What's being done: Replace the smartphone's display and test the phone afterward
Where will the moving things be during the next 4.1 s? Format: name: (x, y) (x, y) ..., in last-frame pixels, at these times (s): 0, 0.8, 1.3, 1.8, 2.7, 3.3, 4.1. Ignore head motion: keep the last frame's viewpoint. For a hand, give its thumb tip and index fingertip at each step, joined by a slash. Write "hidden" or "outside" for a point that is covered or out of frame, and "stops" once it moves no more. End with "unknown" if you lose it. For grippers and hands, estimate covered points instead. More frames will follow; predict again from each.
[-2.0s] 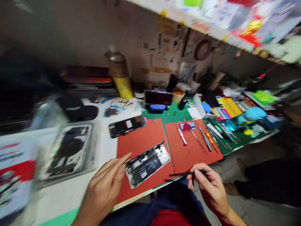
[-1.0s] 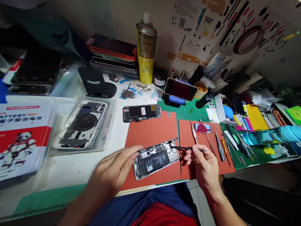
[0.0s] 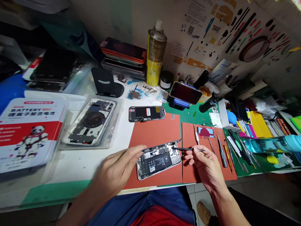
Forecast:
black spudger: (189, 149) (189, 150) (178, 169) (171, 169) (161, 168) (163, 172) (161, 166)
right hand: (195, 149)/(193, 149) (196, 150)/(194, 149) (178, 175)/(177, 169) (172, 174)/(164, 172) (171, 185)/(159, 178) (170, 188)/(164, 184) (170, 174)/(158, 174)

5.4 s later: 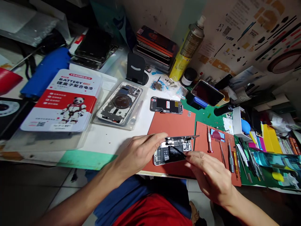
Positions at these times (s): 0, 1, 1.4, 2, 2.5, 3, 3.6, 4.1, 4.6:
black spudger: (185, 155) (175, 159) (185, 159) (190, 146) (190, 146) (190, 149) (191, 148) (190, 149) (192, 150)
right hand: (191, 164)/(185, 163) (185, 182)/(175, 172) (190, 168)/(183, 163) (196, 144)/(193, 144) (194, 143)/(191, 144) (194, 147)/(192, 147) (194, 145)/(191, 146) (194, 146)/(192, 147) (200, 149)/(196, 149)

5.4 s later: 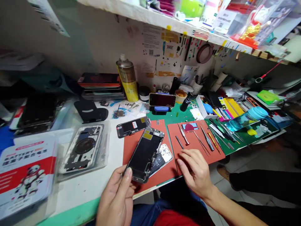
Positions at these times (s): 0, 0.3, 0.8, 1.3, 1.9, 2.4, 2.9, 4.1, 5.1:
opened smartphone body with battery: (155, 162) (155, 162) (154, 162) (129, 162) (125, 161) stops
original phone display with silver-edged back: (145, 154) (170, 158) (188, 156) (166, 156) stops
silver precision screwdriver with red cap: (183, 134) (183, 134) (183, 134) (183, 134) (183, 134) (189, 131) (189, 125) (176, 130) (170, 132)
left hand: (135, 169)/(134, 165) (160, 175)/(161, 174) (157, 169)/(155, 150) (138, 164)/(121, 150) (158, 173)/(161, 169) (170, 179)/(168, 159) (175, 178)/(170, 151) (172, 171)/(168, 155) (173, 177)/(168, 156)
right hand: (180, 162)/(177, 156) (178, 160)/(172, 164) (194, 151)/(188, 158) (173, 151)/(171, 158) (192, 139)/(191, 140) (191, 133)/(190, 135) (194, 120)/(197, 120) (177, 130)/(174, 125) (173, 135)/(171, 137)

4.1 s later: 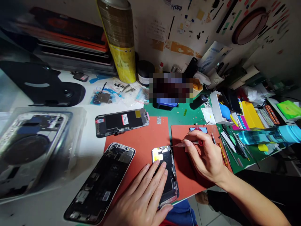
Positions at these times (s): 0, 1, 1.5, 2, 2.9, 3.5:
silver precision screwdriver with red cap: (187, 144) (175, 152) (178, 151) (178, 150) (182, 150) (191, 143)
left hand: (170, 200)/(168, 173) (170, 203)/(168, 173) (169, 202)/(168, 173) (170, 202)/(168, 173) (170, 202)/(168, 173) (162, 145)/(164, 143)
right hand: (188, 144)/(187, 137) (183, 153)/(179, 155) (183, 154)/(178, 151) (182, 151)/(178, 149) (186, 147)/(184, 141) (192, 130)/(195, 128)

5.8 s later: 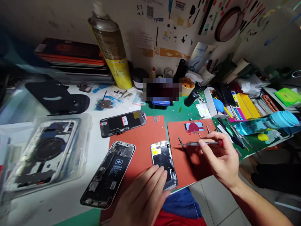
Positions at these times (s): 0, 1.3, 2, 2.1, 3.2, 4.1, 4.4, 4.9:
silver precision screwdriver with red cap: (200, 144) (174, 141) (174, 141) (173, 141) (170, 143) (175, 140) (177, 138) (180, 138)
left hand: (163, 192)/(169, 173) (176, 181)/(168, 155) (176, 181)/(167, 154) (176, 181)/(167, 154) (177, 185)/(167, 156) (175, 181)/(167, 154) stops
right hand: (201, 144)/(206, 137) (177, 147)/(170, 145) (176, 144)/(175, 146) (176, 142)/(174, 145) (176, 148)/(173, 146) (174, 145)/(171, 142) (178, 139)/(177, 135) (181, 139)/(183, 136)

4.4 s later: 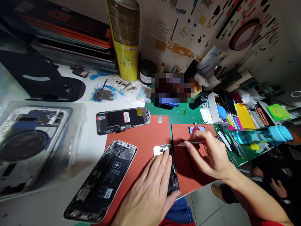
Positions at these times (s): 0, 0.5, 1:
right hand: (189, 145)/(190, 141) (189, 144)/(193, 141) (188, 152)/(185, 150)

